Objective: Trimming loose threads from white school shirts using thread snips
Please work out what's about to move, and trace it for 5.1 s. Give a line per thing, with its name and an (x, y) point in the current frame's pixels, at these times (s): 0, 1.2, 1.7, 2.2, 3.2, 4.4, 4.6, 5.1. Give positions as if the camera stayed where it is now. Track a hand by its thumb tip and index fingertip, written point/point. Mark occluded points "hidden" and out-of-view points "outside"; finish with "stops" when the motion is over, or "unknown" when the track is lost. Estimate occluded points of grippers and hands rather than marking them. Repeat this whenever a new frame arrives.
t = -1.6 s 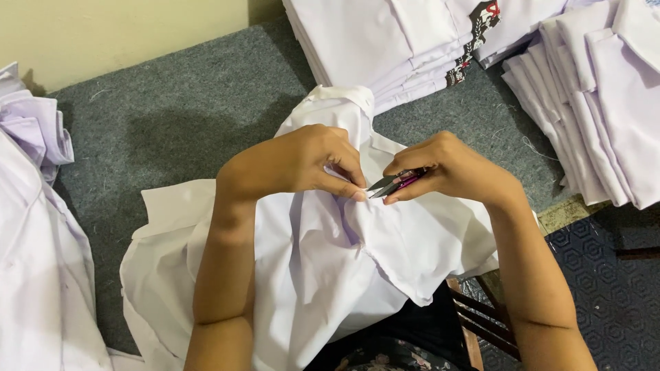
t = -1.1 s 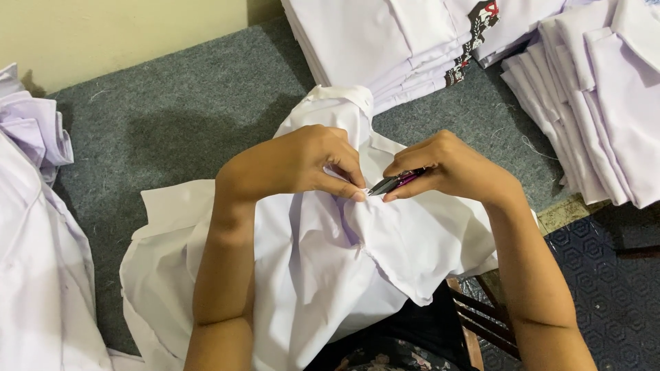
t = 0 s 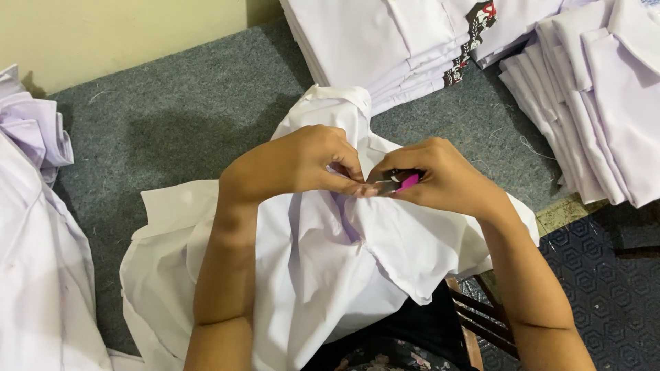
white school shirt: (309, 242) (316, 240) (280, 203) (294, 207) (280, 219) (280, 215) (279, 218) (269, 203)
pink and black thread snips: (398, 182) (423, 150) (463, 157) (466, 143) (494, 207) (422, 139) (427, 138) (465, 156)
left hand: (367, 196)/(354, 194) (280, 164)/(274, 150) unknown
right hand: (367, 199)/(374, 182) (415, 168)/(422, 153) (440, 180)/(450, 183) (443, 156)/(450, 150) (474, 224)/(508, 220) (408, 152)/(414, 144) (412, 150)/(418, 140) (437, 150)/(437, 168)

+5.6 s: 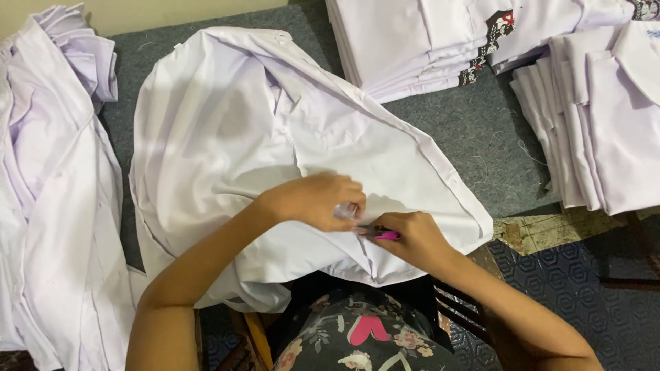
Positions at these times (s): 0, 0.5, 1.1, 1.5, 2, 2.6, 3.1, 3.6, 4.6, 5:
white school shirt: (289, 165) (290, 161) (277, 157) (271, 151) (272, 152) (270, 152) stops
pink and black thread snips: (382, 233) (413, 211) (516, 153) (391, 254) (460, 247) (459, 197) (400, 185) (463, 152) (351, 185) (461, 137)
left hand: (354, 229)/(354, 216) (348, 213)/(347, 204) (335, 180)/(332, 185) (351, 144)/(351, 147) (351, 141)/(351, 140) (347, 146)/(352, 141) (342, 146)/(346, 144) stops
right hand: (373, 239)/(375, 231) (390, 216)/(391, 214) (480, 148)/(503, 126) (376, 246)/(367, 222) (457, 212)/(454, 215) (437, 192)/(432, 179) (390, 191)/(399, 186) (456, 155)/(457, 146) (362, 181)/(353, 169) (463, 137)/(465, 137)

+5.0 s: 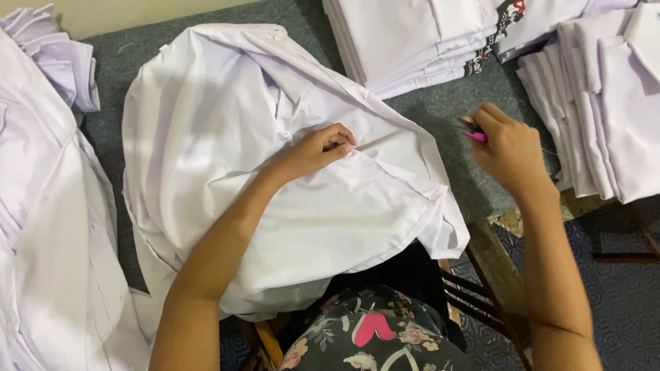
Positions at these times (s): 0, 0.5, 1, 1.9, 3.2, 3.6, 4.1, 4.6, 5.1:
white school shirt: (270, 155) (273, 155) (279, 167) (294, 179) (284, 174) (288, 184) (291, 188) (293, 194) (296, 192)
pink and black thread snips: (473, 132) (434, 241) (439, 221) (482, 193) (426, 151) (510, 128) (478, 264) (460, 321) (459, 313)
left hand: (349, 148)/(353, 146) (350, 145)/(351, 144) (364, 160)/(369, 147) (398, 258)/(414, 244) (280, 288)/(271, 264) (344, 315)/(311, 270) (392, 302)/(374, 271) (392, 307)/(380, 268) (393, 296)/(389, 275)
right hand: (476, 131)/(477, 131) (430, 237)/(424, 229) (429, 230)/(421, 215) (461, 193)/(464, 205) (419, 150)/(421, 153) (497, 113)/(506, 122) (430, 271)/(425, 255) (408, 302)/(400, 287) (414, 298)/(409, 282)

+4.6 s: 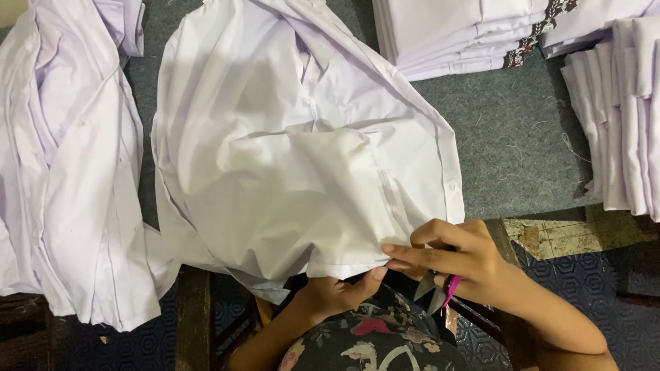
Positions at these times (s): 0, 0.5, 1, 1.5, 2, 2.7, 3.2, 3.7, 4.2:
pink and black thread snips: (441, 288) (442, 281) (431, 260) (438, 236) (411, 235) (405, 245) stops
left hand: (379, 273)/(374, 235) (381, 262)/(380, 242) (403, 277)/(379, 228) (382, 244)/(377, 234) (380, 244)/(374, 233) (379, 246)/(377, 239) stops
right hand: (393, 265)/(386, 245) (399, 261)/(397, 245) (396, 247)/(394, 230) (394, 249)/(388, 224) (412, 247)/(399, 235) (408, 258)/(399, 239) (408, 256)/(399, 244) (408, 253)/(406, 260) (406, 252)/(416, 263)

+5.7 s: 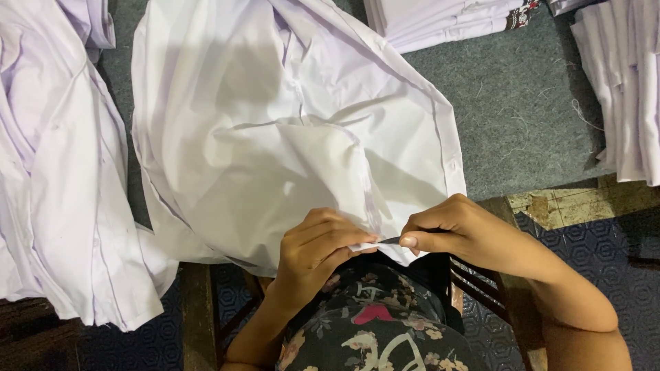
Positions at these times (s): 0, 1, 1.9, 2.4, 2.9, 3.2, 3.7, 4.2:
white school shirt: (289, 132) (290, 132) (293, 132) (291, 134) (289, 135) (293, 137) (290, 145) (296, 142)
pink and black thread snips: (398, 240) (423, 226) (477, 163) (440, 156) (440, 180) (358, 199) (420, 138) (410, 146)
left hand: (369, 246)/(374, 238) (375, 248)/(374, 235) (351, 265)/(350, 272) (303, 257)/(303, 253) (181, 229)/(178, 229) (180, 230)/(187, 233) (209, 230)/(188, 233) (205, 211)/(176, 234)
right hand: (404, 245)/(414, 255) (426, 231)/(446, 244) (446, 174)/(453, 156) (426, 164)/(441, 156) (402, 180)/(421, 184) (372, 181)/(350, 185) (416, 135)/(416, 126) (390, 167)/(419, 151)

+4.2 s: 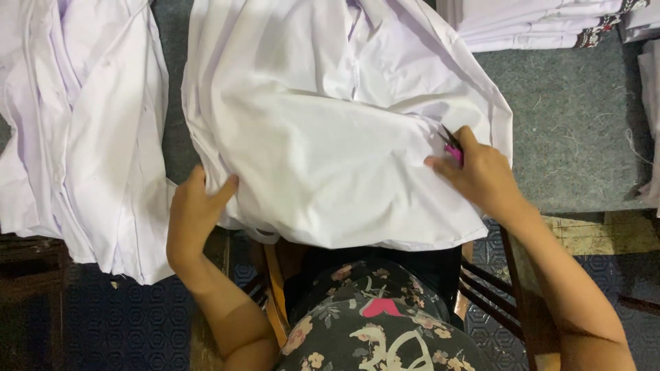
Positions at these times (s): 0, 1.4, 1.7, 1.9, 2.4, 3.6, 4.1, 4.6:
white school shirt: (340, 124) (385, 92) (381, 99) (380, 99) (375, 108) (387, 102) (381, 105) (380, 107)
pink and black thread snips: (453, 147) outside (644, 63) (489, 133) (436, 151) (424, 175) (417, 189) (418, 186)
left hand: (237, 177)/(205, 196) (203, 20)/outside (193, 75)/(150, 44) (295, 176)/(285, 165) (209, 226)/(218, 219) (384, 178)/(377, 176) stops
right hand: (428, 165)/(461, 154) (620, 36)/(643, 43) (605, 54)/(626, 52) (466, 129)/(478, 119) (418, 153)/(436, 152) (416, 186)/(415, 171) (412, 201)/(415, 193) (415, 200)/(419, 194)

